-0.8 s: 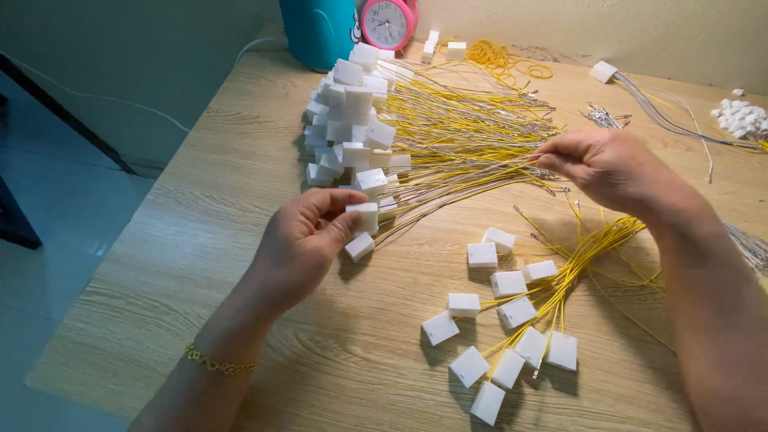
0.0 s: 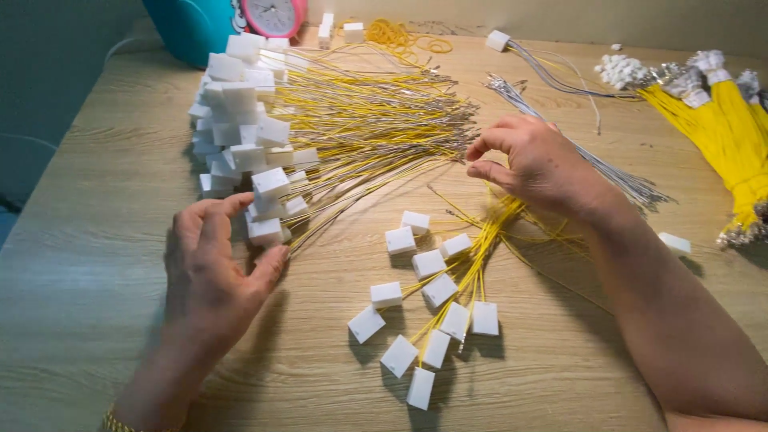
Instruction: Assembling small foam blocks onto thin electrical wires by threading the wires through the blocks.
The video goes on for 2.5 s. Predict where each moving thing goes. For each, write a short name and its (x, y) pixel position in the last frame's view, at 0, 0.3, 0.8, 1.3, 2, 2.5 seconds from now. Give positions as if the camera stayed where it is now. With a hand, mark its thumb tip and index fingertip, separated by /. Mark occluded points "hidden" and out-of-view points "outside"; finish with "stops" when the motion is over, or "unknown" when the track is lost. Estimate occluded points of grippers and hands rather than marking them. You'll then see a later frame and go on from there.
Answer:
bunch of yellow wires with white foam blocks: (450, 286) (450, 286) (450, 286) (450, 286) (465, 255) (464, 231)
yellow wires with a white foam block: hidden (647, 243) (647, 243) (612, 263) (620, 248) (599, 212)
left hand: (280, 254)/(249, 199) (359, 256)/(363, 220) (313, 227)/(321, 199) (427, 271)/(438, 236) (514, 217)/(502, 208) (513, 163)/(511, 162)
right hand: (469, 170)/(473, 165) (478, 235)/(464, 202) (514, 223)/(503, 193) (622, 237)/(613, 225) (554, 240)/(573, 247) (597, 211)/(595, 205)

